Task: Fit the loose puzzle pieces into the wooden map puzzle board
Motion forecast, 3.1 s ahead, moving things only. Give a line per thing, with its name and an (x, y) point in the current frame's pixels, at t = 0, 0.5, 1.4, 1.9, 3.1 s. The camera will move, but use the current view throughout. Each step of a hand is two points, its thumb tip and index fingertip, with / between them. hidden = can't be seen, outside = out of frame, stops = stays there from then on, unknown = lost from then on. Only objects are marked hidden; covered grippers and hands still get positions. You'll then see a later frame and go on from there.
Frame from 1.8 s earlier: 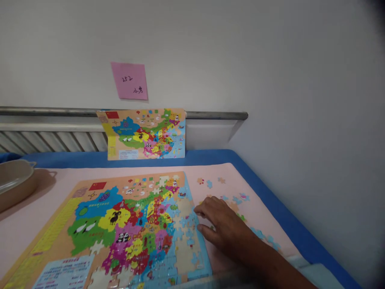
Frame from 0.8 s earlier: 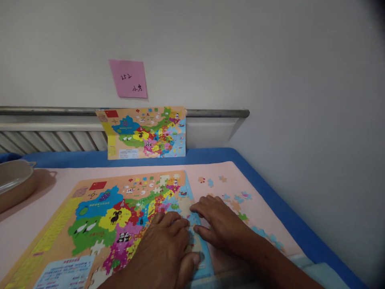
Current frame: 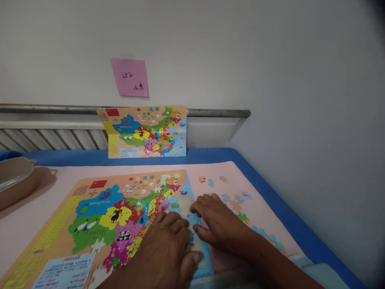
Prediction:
right hand: (196, 226)/(193, 217) (196, 226)/(194, 218) (198, 225)/(193, 216) (198, 222)/(196, 216) (219, 199)/(215, 197)

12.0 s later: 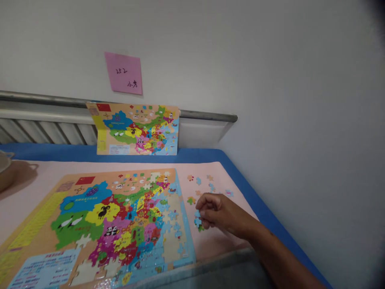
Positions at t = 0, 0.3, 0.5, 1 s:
light blue puzzle piece: (198, 218) (184, 238) (174, 248) (169, 249)
right hand: (201, 215)/(199, 211) (185, 231)/(184, 226) (177, 243)/(175, 238) (182, 255)/(170, 238)

